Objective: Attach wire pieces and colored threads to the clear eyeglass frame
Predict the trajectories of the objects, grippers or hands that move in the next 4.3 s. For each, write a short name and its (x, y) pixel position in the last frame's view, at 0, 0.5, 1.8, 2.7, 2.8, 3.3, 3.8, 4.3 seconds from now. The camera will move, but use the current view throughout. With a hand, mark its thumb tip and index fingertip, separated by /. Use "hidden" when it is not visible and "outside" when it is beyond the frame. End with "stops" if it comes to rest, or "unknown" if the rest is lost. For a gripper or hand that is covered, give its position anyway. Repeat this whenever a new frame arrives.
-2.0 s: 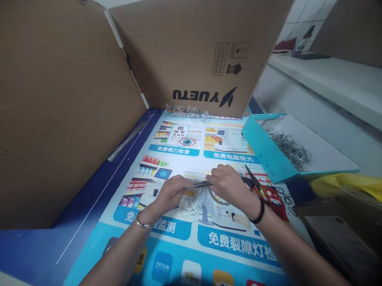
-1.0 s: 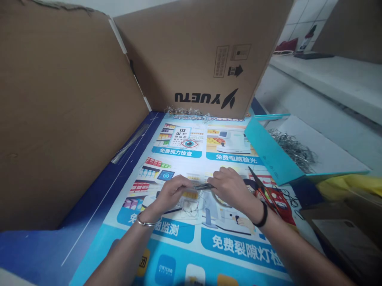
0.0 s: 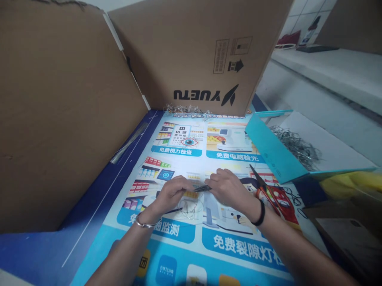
yellow-handled pliers: (207, 188) (206, 185) (231, 164) (229, 168) (218, 176) (211, 184) stops
clear wire eyeglass frame: (190, 203) (190, 200) (185, 200) (188, 199) (190, 196) (197, 196) stops
left hand: (186, 188)/(194, 192) (185, 186)/(193, 189) (178, 187)/(177, 189) (183, 185)/(184, 186) (184, 184)/(186, 186) (192, 188)/(197, 186) (192, 191)/(201, 192) (193, 194)/(202, 194)
right hand: (210, 187)/(211, 188) (209, 185)/(211, 185) (229, 167)/(230, 161) (219, 169)/(224, 176) (210, 180)/(218, 188) (203, 187)/(211, 195) (204, 187)/(215, 196) (204, 188)/(215, 196)

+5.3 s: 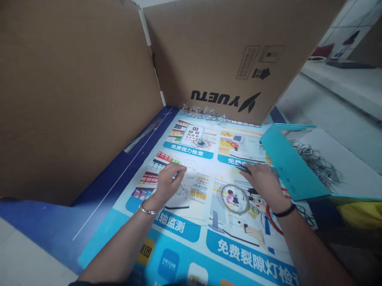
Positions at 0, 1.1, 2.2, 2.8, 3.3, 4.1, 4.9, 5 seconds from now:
clear wire eyeglass frame: (187, 181) (177, 173) (188, 176) (192, 180) (191, 187) (190, 192) (191, 195) (191, 195)
left hand: (184, 171)/(187, 172) (169, 161)/(173, 161) (179, 167)/(181, 169) (185, 172)/(186, 175) (189, 175)/(190, 180) (187, 176)/(190, 181) (187, 179)/(188, 183) (187, 177)/(187, 182)
right hand: (243, 172)/(246, 166) (182, 192)/(180, 196) (198, 184)/(196, 182) (202, 171)/(196, 172) (196, 177)/(190, 175) (195, 178)/(190, 181) (193, 187)/(187, 188) (195, 185)/(189, 183)

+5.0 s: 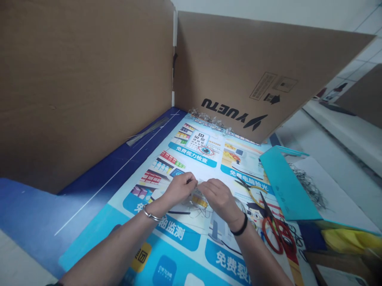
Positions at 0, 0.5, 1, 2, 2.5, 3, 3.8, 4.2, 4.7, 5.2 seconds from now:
left hand: (194, 183)/(194, 188) (194, 182)/(194, 187) (193, 183)/(194, 188) (197, 179)/(195, 185) (196, 180)/(195, 186) (195, 181)/(194, 187) (193, 181)/(194, 184) (193, 182)/(200, 179) (197, 184)/(200, 188) (196, 182)/(198, 188)
right hand: (203, 191)/(196, 189) (203, 189)/(199, 190) (201, 191)/(200, 193) (205, 186)/(204, 191) (202, 187)/(201, 191) (201, 189)/(201, 193) (202, 186)/(198, 189) (202, 183)/(204, 183) (200, 186)/(204, 186) (202, 187)/(202, 186)

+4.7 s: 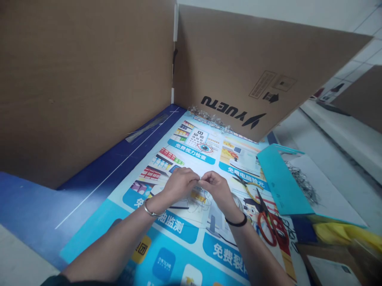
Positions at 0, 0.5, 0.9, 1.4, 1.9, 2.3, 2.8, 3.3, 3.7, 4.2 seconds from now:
yellow-handled pliers: (245, 184) (245, 184) (245, 184) (246, 182) (244, 181) (244, 175) (218, 188) (217, 186) stops
clear wire eyeglass frame: (198, 195) (197, 193) (193, 187) (193, 185) (193, 185) (194, 185) (195, 188) (197, 189) stops
left hand: (196, 180)/(199, 184) (195, 178)/(197, 183) (191, 175)/(193, 178) (192, 172)/(192, 175) (192, 170)/(192, 173) (194, 171)/(193, 175) (195, 174)/(194, 178) (196, 176)/(196, 180) stops
right hand: (199, 181)/(203, 182) (201, 183)/(201, 182) (237, 185)/(240, 176) (249, 189)/(245, 179) (245, 187)/(243, 181) (244, 181)/(241, 183) (214, 191)/(214, 191) stops

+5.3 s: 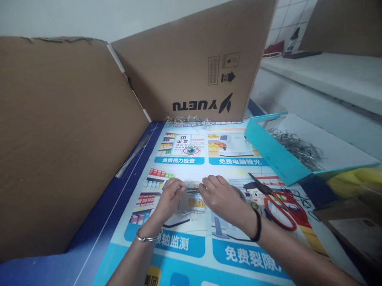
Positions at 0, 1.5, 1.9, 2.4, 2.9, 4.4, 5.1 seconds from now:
yellow-handled pliers: (199, 190) (206, 185) (203, 188) (201, 192) (201, 193) (201, 197) (199, 196)
clear wire eyeglass frame: (187, 199) (186, 197) (192, 197) (191, 201) (194, 202) (193, 207) (193, 206)
left hand: (184, 186)/(184, 192) (183, 189)/(186, 191) (186, 195)/(189, 197) (186, 200)/(190, 203) stops
right hand: (206, 191)/(203, 191) (209, 187)/(207, 183) (206, 189)/(206, 187) (206, 191)/(208, 192) (206, 192)/(207, 193) (208, 197)/(207, 197) (207, 199)/(202, 196)

